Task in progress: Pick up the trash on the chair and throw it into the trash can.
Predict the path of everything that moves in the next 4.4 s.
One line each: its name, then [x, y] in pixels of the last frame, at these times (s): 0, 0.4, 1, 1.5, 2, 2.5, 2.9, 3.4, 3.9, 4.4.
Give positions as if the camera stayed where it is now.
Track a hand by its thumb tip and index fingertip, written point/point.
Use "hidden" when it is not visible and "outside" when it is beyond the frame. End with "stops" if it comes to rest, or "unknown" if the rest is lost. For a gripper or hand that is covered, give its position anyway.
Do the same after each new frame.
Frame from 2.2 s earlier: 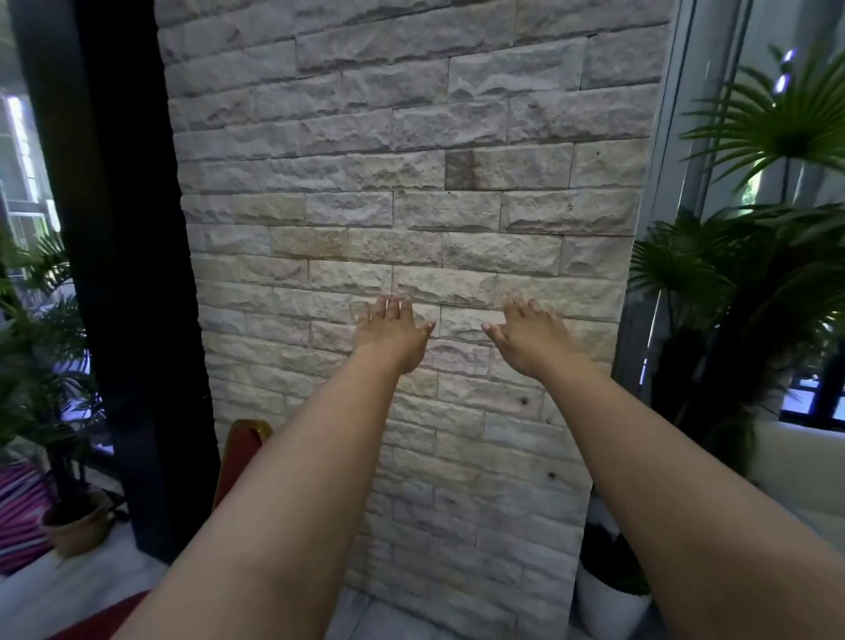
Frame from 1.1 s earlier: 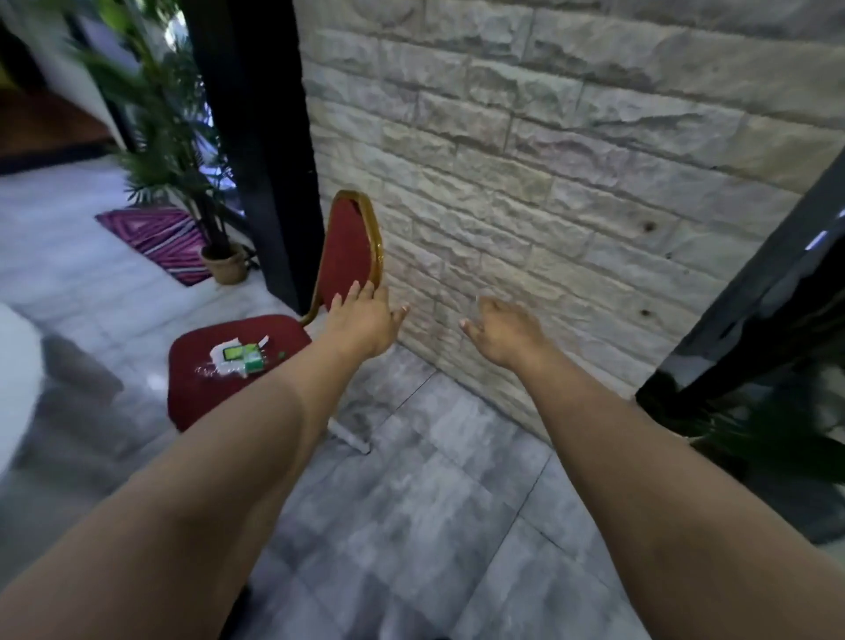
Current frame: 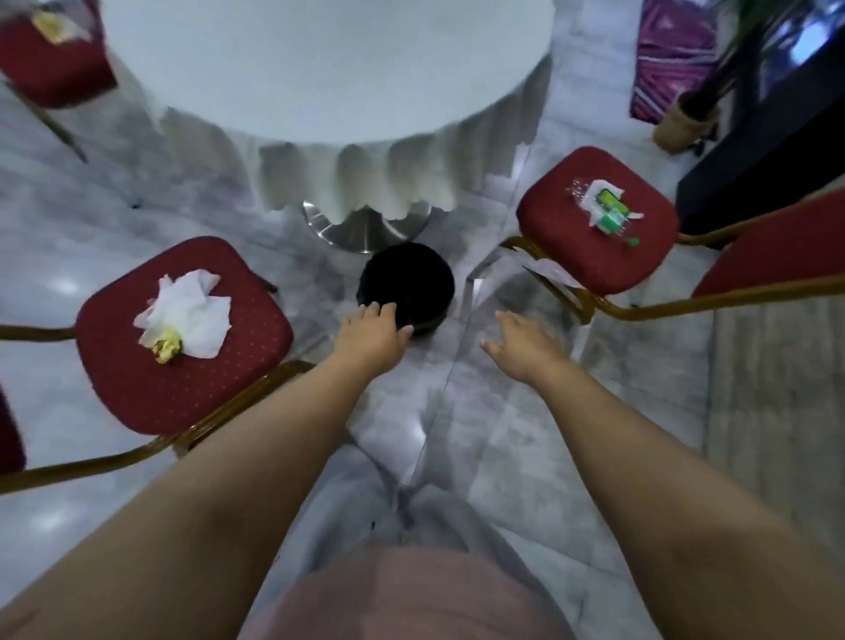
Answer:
crumpled white tissues with yellow wrapper: [185, 317] [185, 317] [185, 317] [185, 317] [180, 330] [202, 326] [269, 305] [381, 302] [410, 300] [407, 293]
left hand: [409, 325]/[388, 303] [263, 314]/[239, 304] [165, 335]/[135, 343] [163, 336]/[133, 362] [154, 318]/[157, 334] [167, 311]/[179, 318] [239, 285]/[247, 290] [360, 271]/[347, 275] [391, 265]/[379, 276] [396, 258]/[382, 270]
right hand: [482, 336]/[501, 309] [343, 310]/[355, 279] [208, 316]/[211, 284] [170, 310]/[171, 275] [162, 324]/[173, 302] [183, 316]/[192, 316] [245, 292]/[250, 289] [369, 285]/[370, 282] [406, 277]/[408, 273] [421, 267]/[426, 264]

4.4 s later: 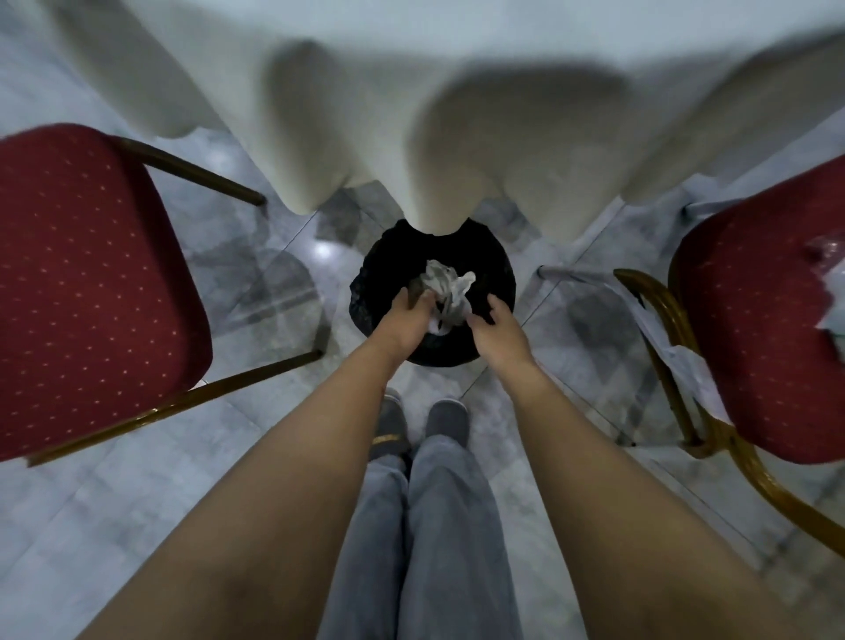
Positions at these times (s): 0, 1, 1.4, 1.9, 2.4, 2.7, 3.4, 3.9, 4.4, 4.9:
green-label plastic bottle with packet and tissue: outside outside outside outside [825, 317] [815, 316] [553, 354] [449, 344] [447, 303] [445, 304]
left hand: [430, 289]/[404, 286] outside/[813, 268] outside/[820, 285] outside outside outside [626, 316]/[592, 344] [463, 308]/[422, 316] [429, 275]/[404, 280] [415, 329]/[380, 300]
right hand: [472, 313]/[487, 296] outside outside outside outside outside [601, 316]/[578, 330] [461, 314]/[459, 326] [467, 293]/[474, 293] [460, 351]/[484, 322]

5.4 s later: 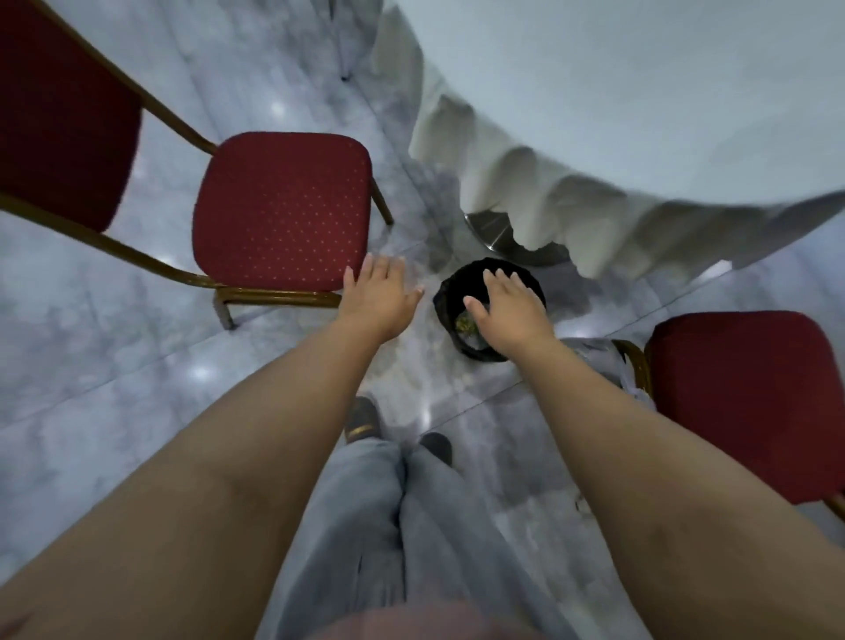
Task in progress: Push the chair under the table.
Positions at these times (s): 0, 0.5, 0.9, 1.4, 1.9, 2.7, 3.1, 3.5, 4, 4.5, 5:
left hand: [417, 281]/[396, 252] [199, 253]/[178, 215] outside outside outside outside outside outside outside outside outside
right hand: [469, 296]/[489, 269] [279, 274]/[308, 236] [57, 248]/[98, 209] outside outside outside outside outside outside outside outside

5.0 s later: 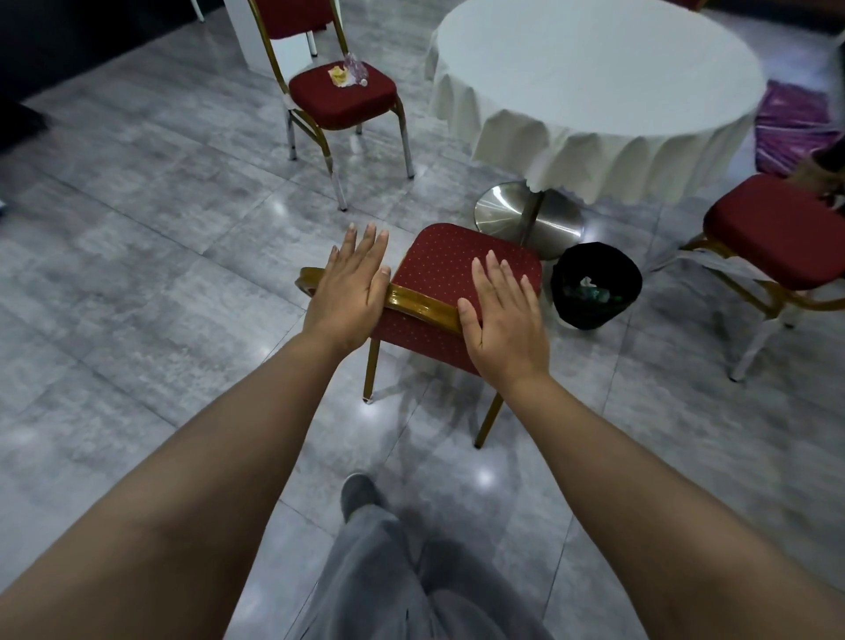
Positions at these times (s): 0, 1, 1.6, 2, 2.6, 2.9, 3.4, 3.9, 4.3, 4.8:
red padded chair with gold frame: [458, 284] [485, 217] [495, 206] [495, 202] [495, 200] [498, 204] [463, 251] stops
left hand: [381, 264]/[380, 229] [445, 115]/[444, 93] [457, 87]/[458, 70] [455, 75]/[458, 59] [454, 69]/[459, 56] [458, 70]/[458, 63] [595, 122]/[589, 112] [823, 201]/[812, 188] outside outside
right hand: [465, 298]/[479, 261] [517, 140]/[529, 127] [527, 116]/[542, 102] [521, 106]/[537, 96] [516, 100]/[533, 93] [531, 124]/[554, 121] [644, 188]/[669, 183] outside outside outside

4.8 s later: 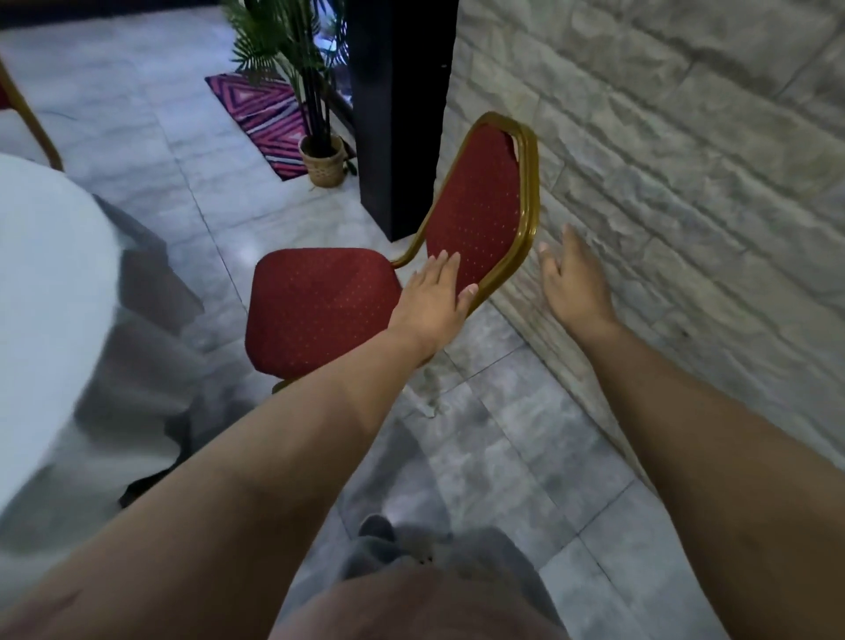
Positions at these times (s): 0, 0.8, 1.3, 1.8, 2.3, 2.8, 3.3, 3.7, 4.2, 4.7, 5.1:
red padded chair with gold frame and white leg wrap: [325, 310] [325, 310] [329, 303] [314, 305] [297, 307] [291, 308] [280, 314] [255, 320] [228, 335] [220, 335] [230, 338]
left hand: [470, 282]/[452, 251] [545, 183]/[526, 155] [541, 189]/[523, 158] [520, 182]/[501, 153] [492, 172]/[472, 143] [481, 154]/[456, 128] [457, 138]/[424, 124] [411, 145]/[376, 138] [351, 162]/[315, 155] [323, 167]/[282, 158] [324, 200]/[285, 192]
right hand: [546, 241]/[569, 219] [513, 110]/[509, 101] [501, 105]/[493, 101] [475, 101]/[468, 98] [445, 100]/[437, 101] [421, 90]/[410, 95] [391, 82]/[379, 86] [350, 87]/[337, 87] [284, 95]/[281, 111] [254, 93]/[253, 108] [251, 144]/[241, 132]

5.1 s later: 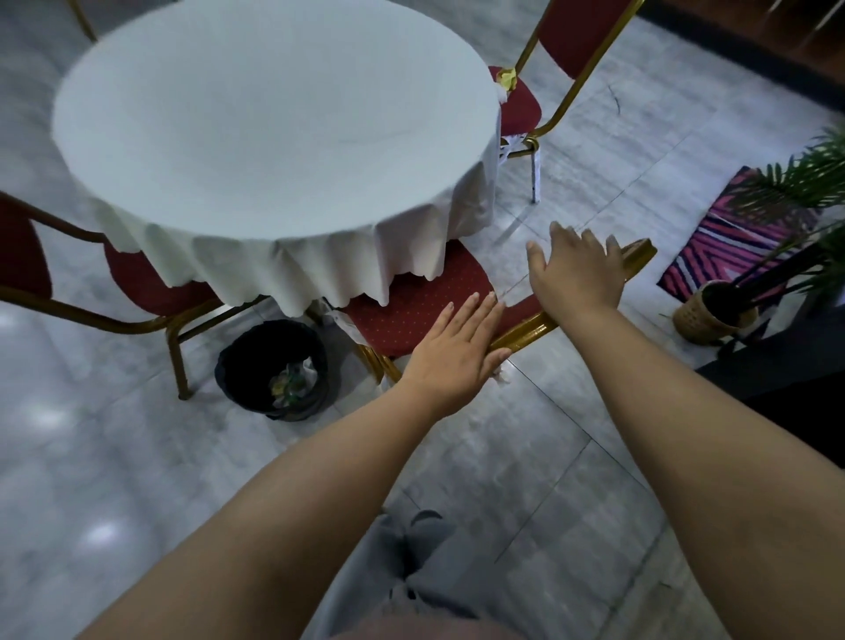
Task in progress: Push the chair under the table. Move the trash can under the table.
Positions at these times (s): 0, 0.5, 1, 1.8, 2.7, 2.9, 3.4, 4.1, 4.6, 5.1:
round black trash can: [272, 369] [272, 369] [272, 369] [271, 368] [259, 407] [241, 418] [265, 493] [539, 547] [660, 458] [703, 326]
left hand: [498, 347]/[492, 301] [342, 358]/[318, 334] [180, 372]/[164, 354] [226, 371]/[211, 375] [191, 391]/[189, 402] [167, 392]/[168, 401] [175, 441]/[184, 453] [523, 467]/[503, 478] [655, 354]/[631, 381] [692, 235]/[669, 265]
right hand: [532, 243]/[555, 228] [389, 300]/[405, 280] [262, 355]/[280, 334] [295, 369]/[315, 357] [296, 393]/[315, 395] [288, 416]/[299, 422] [329, 540]/[345, 544] [623, 636]/[636, 639] [763, 496]/[772, 510] [796, 332]/[811, 347]

